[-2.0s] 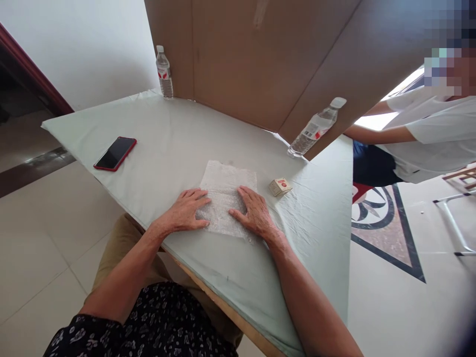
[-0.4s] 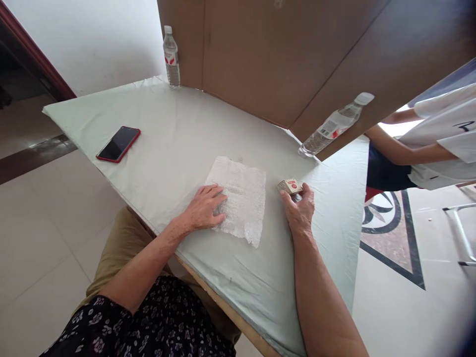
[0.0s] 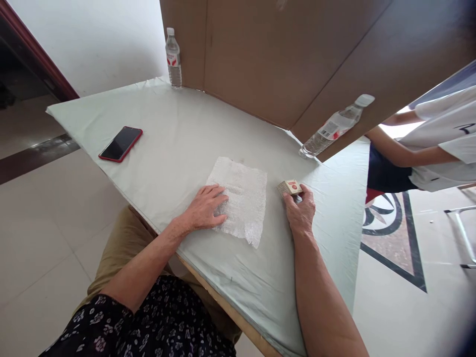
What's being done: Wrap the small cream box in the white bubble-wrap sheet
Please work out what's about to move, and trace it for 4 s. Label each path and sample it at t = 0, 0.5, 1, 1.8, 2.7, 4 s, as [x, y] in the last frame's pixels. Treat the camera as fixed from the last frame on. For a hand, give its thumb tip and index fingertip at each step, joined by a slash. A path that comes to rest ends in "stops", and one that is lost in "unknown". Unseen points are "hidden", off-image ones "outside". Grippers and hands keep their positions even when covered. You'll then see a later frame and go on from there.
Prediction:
small cream box with red logo: [290, 189] [286, 188] [237, 196] [235, 198] [238, 196] [234, 207]
white bubble-wrap sheet: [237, 200] [237, 200] [237, 200] [237, 200] [242, 185] [236, 193]
left hand: [223, 216]/[227, 200] [223, 216]/[230, 194] [223, 215]/[230, 188] [214, 226]/[224, 204] [231, 192]/[230, 194] [229, 199]/[230, 192]
right hand: [284, 193]/[296, 185] [282, 191]/[292, 182] [237, 204]/[241, 186] [239, 206]/[242, 187] [246, 200]/[248, 197] [250, 200]/[246, 199]

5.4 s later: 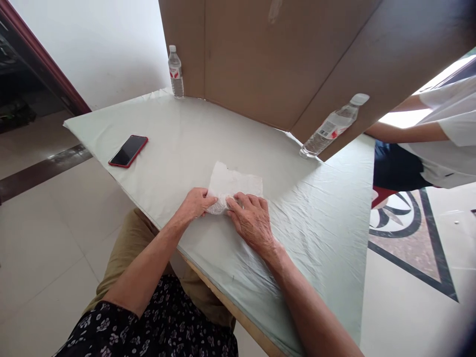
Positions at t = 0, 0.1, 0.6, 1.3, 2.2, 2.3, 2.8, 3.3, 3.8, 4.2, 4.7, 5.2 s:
white bubble-wrap sheet: [234, 189] [235, 190] [237, 188] [240, 190] [245, 195] [244, 195] [236, 190] [237, 189] [237, 190] [238, 189] [238, 194] [236, 209]
left hand: [216, 198]/[214, 200] [215, 198]/[212, 202] [220, 198]/[217, 198] [225, 206]/[231, 210] [229, 208]/[233, 211] [230, 208]/[234, 211] [229, 209]/[237, 188] [233, 207]/[235, 201] [233, 208]/[239, 194] [232, 208]/[240, 200] [232, 206]/[233, 195] [235, 209]/[232, 201]
right hand: [231, 209]/[227, 201] [232, 209]/[227, 201] [227, 207]/[225, 201] [235, 210]/[229, 207] [246, 205]/[261, 187] [244, 202]/[259, 186] [239, 203]/[240, 187] [244, 205]/[238, 185] [237, 185]/[243, 180] [238, 182]/[243, 187] [236, 186]/[234, 187] [236, 210]/[229, 203]

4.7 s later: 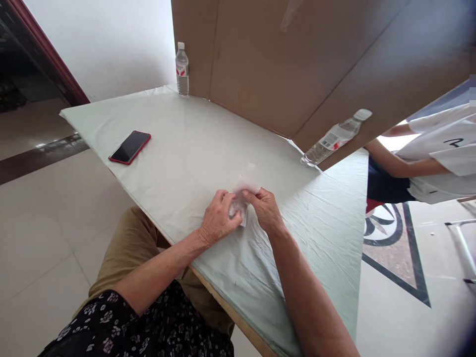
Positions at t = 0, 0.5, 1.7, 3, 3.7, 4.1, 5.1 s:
small cream box with red logo: hidden hidden [241, 214] [238, 216] [237, 206] [236, 206] [236, 198]
white bubble-wrap sheet: [242, 199] [239, 214] [240, 213] [238, 214] [237, 206] [235, 206] [234, 198]
left hand: [235, 211]/[237, 199] [239, 214]/[236, 206] [239, 206]/[236, 208] [237, 212]/[242, 203] [232, 197]/[236, 201] [230, 195]/[234, 195] [168, 192]/[170, 186]
right hand: [242, 191]/[240, 192] [240, 216]/[234, 208] [236, 219]/[238, 205] [243, 193]/[243, 195] [241, 208]/[238, 210] [233, 214]/[239, 190] [232, 208]/[243, 186]

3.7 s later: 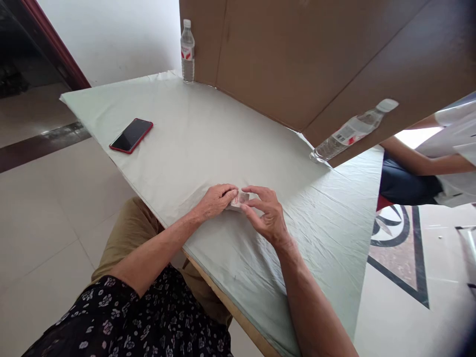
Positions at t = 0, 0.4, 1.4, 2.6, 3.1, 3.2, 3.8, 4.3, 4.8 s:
left hand: [236, 191]/[240, 195] [234, 189]/[237, 189] [170, 183]/[172, 177] [214, 199]/[222, 173] [233, 203]/[250, 179] [232, 203]/[251, 179] [231, 205]/[247, 180] [229, 206]/[237, 191] [230, 203]/[243, 186]
right hand: [245, 203]/[241, 204] [236, 208]/[244, 184] [236, 202]/[247, 180] [237, 207]/[249, 182] [241, 208]/[252, 185] [240, 209]/[252, 185] [246, 206]/[254, 187] [248, 197]/[244, 193] [259, 177]/[255, 178]

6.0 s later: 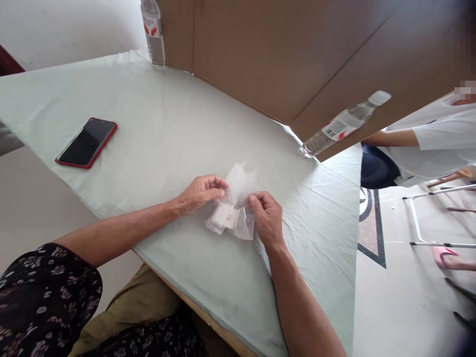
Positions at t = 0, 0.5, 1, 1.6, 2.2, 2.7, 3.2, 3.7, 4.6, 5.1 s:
small cream box with red logo: [227, 217] [231, 212] [238, 205] [238, 205] [237, 206] [292, 213] [294, 216] [294, 216] [294, 216] [248, 198]
white bubble-wrap sheet: [234, 202] [241, 195] [243, 188] [241, 195] [231, 208] stops
left hand: [226, 194]/[226, 190] [228, 202]/[221, 200] [203, 181]/[203, 180] [219, 202]/[232, 170] [222, 225]/[231, 194] [219, 225]/[231, 191] [214, 221]/[224, 183] [216, 210]/[221, 182] unknown
right hand: [250, 195]/[248, 200] [256, 194]/[253, 197] [271, 191]/[278, 187] [259, 198]/[257, 191] [239, 214]/[242, 195] [289, 215]/[299, 201] [231, 229]/[240, 196] [234, 236]/[241, 199] [290, 211]/[309, 192] [245, 204]/[247, 184]

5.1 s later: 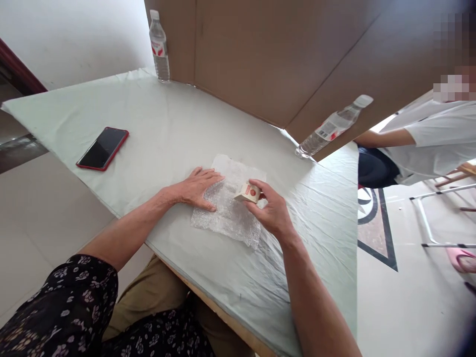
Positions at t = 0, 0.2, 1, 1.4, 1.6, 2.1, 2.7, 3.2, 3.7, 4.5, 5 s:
small cream box with red logo: [248, 194] [237, 195] [235, 195] [235, 195] [235, 195] [236, 193] [232, 200] [233, 200] hidden hidden hidden
white bubble-wrap sheet: [230, 200] [230, 200] [230, 200] [230, 197] [231, 192] [237, 181] [237, 187] [233, 185] [234, 184] [237, 189] [243, 187]
left hand: [216, 211]/[226, 180] [216, 211]/[225, 180] [214, 201]/[224, 179] [216, 193]/[223, 179] [223, 192]/[227, 180] [229, 191]/[228, 185] [226, 190]/[221, 191] [226, 192]/[222, 192] [222, 192]/[217, 190] [211, 190]/[204, 184] [212, 193]/[206, 191]
right hand: [246, 200]/[247, 182] [234, 203]/[235, 181] [243, 208]/[245, 190] [239, 231]/[231, 232] [245, 217]/[241, 218] [244, 188]/[244, 192] [241, 194]/[240, 198] [247, 191]/[247, 192] [228, 203]/[225, 201] [227, 201]/[223, 199] [226, 201]/[223, 197]

